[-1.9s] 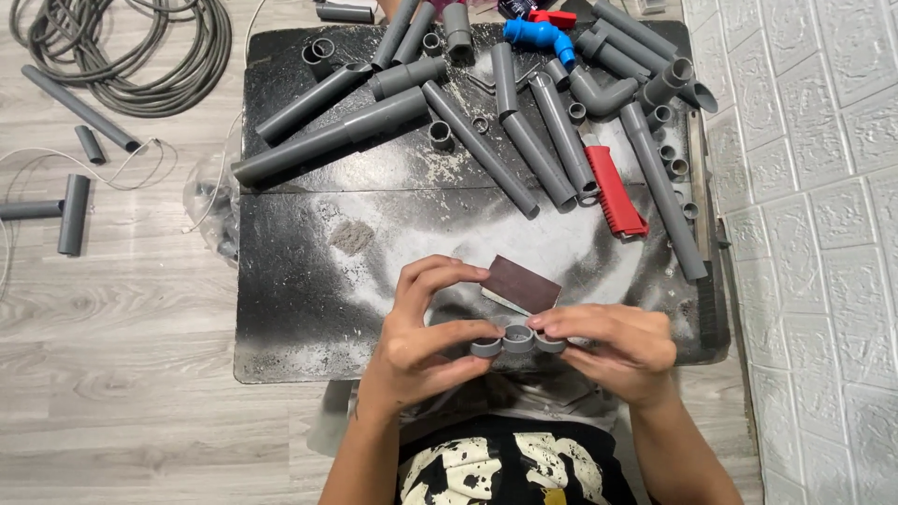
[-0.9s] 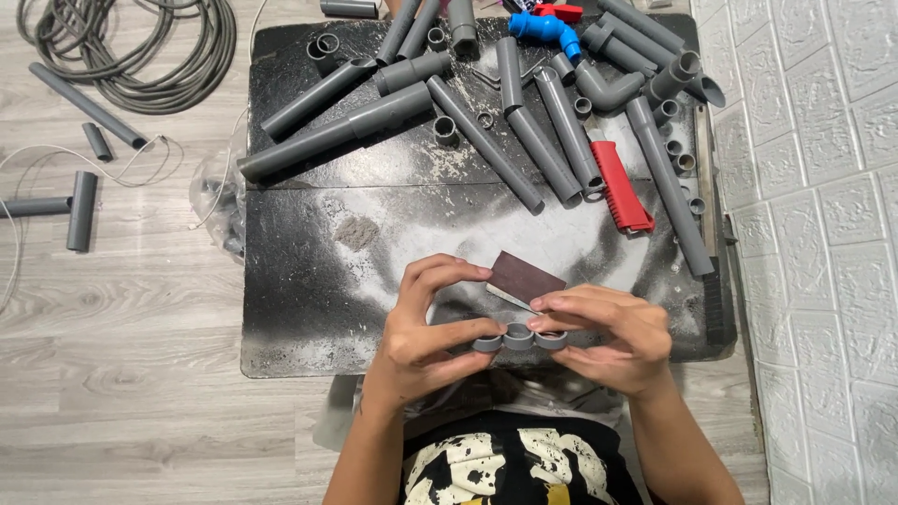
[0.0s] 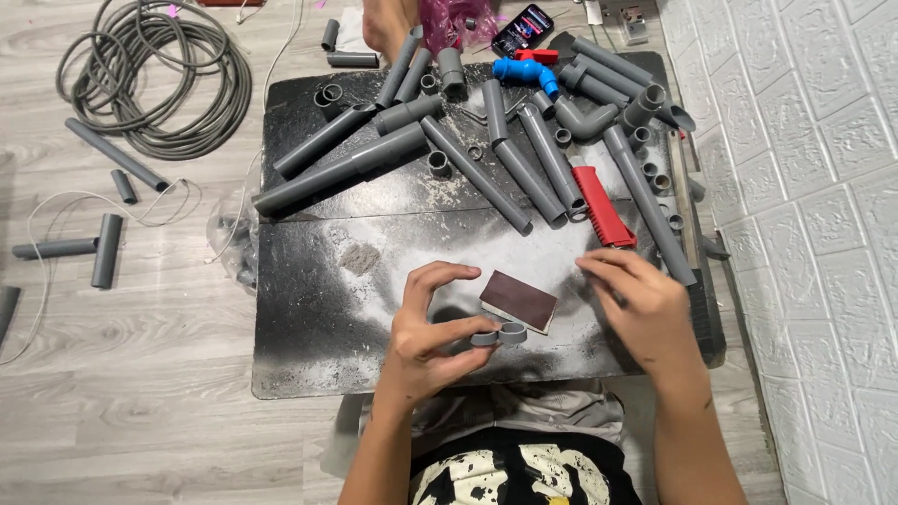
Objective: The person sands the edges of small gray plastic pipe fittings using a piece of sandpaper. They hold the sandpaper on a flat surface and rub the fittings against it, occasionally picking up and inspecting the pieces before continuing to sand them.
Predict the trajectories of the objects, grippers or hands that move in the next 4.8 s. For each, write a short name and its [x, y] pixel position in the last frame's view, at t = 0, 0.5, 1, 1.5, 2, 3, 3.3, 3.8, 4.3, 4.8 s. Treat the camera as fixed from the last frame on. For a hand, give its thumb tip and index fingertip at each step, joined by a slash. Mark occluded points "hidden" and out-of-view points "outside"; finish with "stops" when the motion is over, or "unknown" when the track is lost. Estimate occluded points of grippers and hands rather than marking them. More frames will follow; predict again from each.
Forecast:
brown folded sandpaper: [518, 300] [518, 300] [518, 300] [510, 298] [487, 297] stops
small gray plastic ring: [484, 337] [504, 339] [498, 245] stops
small gray plastic ring: [512, 332] [534, 336] [556, 331] [545, 318] [507, 299] [505, 289] [507, 315] [510, 302] [505, 282] [505, 279]
small gray plastic ring: [554, 265] [561, 231] stops
left hand: [496, 331]/[495, 327] [519, 337]/[519, 328] [494, 253]/[484, 227] [505, 326]/[501, 303] [488, 328]/[475, 288] stops
right hand: [593, 276]/[580, 265] [546, 337]/[539, 330] [567, 333]/[560, 328] [546, 331]/[548, 324] [507, 304]/[496, 300] [515, 302]/[497, 298] [517, 323]/[496, 320] [519, 313]/[501, 310] [518, 293]/[493, 286] [515, 288]/[490, 279]

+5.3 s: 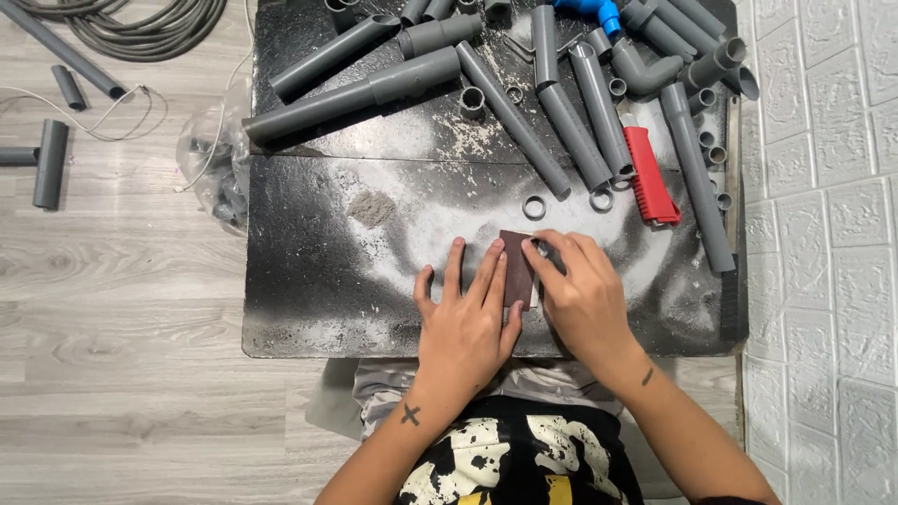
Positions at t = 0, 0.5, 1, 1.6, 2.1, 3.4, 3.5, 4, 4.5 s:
small gray plastic ring: [537, 247] [537, 242] [541, 268] [537, 289] [532, 252] [536, 268] [533, 290] [566, 330] [608, 375]
left hand: [518, 303]/[503, 257] [520, 303]/[503, 258] [518, 300]/[505, 256] [518, 312]/[513, 257] [517, 311]/[513, 259] [522, 311]/[513, 259] [521, 312]/[514, 257] [566, 353]/[562, 312] [609, 402]/[601, 354]
right hand: [547, 257]/[523, 246] [544, 255]/[523, 240] [538, 279]/[530, 262] [541, 301]/[526, 292] [544, 266]/[524, 259] [547, 281]/[520, 267] [542, 298]/[516, 289] [576, 346]/[573, 341] [612, 399]/[608, 400]

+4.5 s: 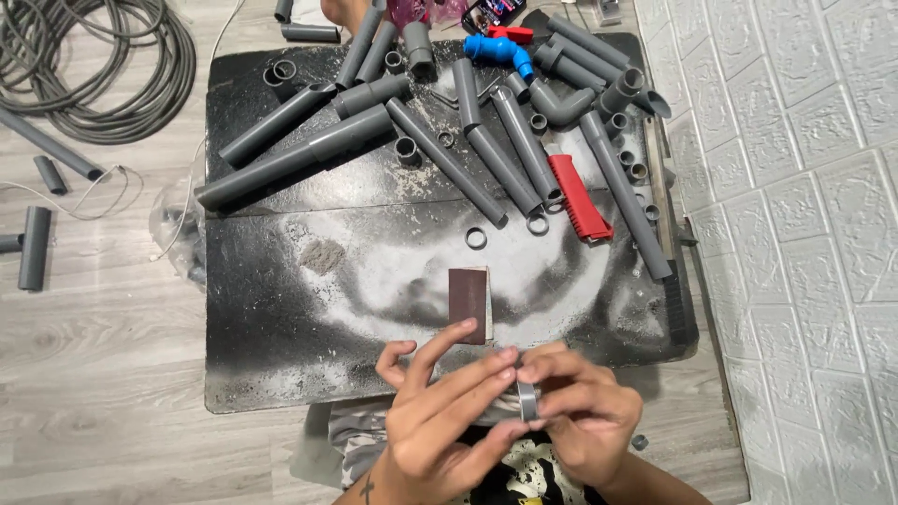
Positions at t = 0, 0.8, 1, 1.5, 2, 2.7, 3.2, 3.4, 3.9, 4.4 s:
small gray plastic ring: [526, 393] [541, 405] [536, 402] [476, 317] [490, 306] [482, 298] [491, 320] [483, 299] [491, 321] [485, 304]
left hand: [522, 419]/[511, 374] [527, 428]/[526, 425] [525, 422]/[536, 392] [441, 350]/[447, 297] [485, 325]/[460, 285] [475, 328]/[458, 285] stops
right hand: [537, 416]/[536, 418] [553, 426]/[549, 425] [541, 426]/[541, 422] [473, 329]/[473, 318] [492, 320]/[482, 312] [483, 310]/[470, 300] [495, 331]/[478, 318] [487, 313]/[470, 300] [503, 334]/[478, 319] [496, 323]/[470, 303]

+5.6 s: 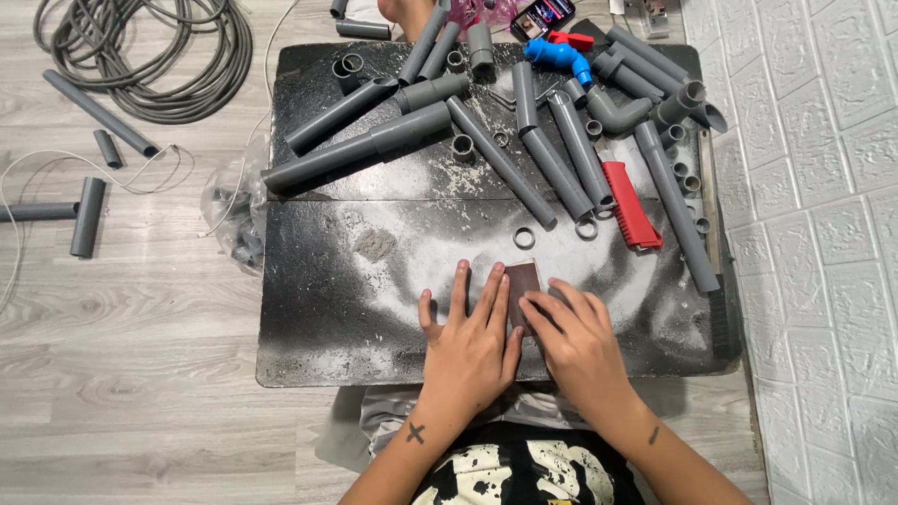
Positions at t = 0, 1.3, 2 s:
brown folded sandpaper: [523, 296] [572, 309] [572, 309]
small gray plastic ring: [523, 237] [523, 225] [532, 324]
small gray plastic ring: [535, 306] [596, 242] [550, 332]
small gray plastic ring: [586, 229] [584, 226] [547, 321]
left hand: [519, 327]/[506, 276] [507, 241]/[524, 232] [514, 324]/[536, 312]
right hand: [546, 320]/[526, 305] [597, 248]/[587, 231] [549, 337]/[545, 333]

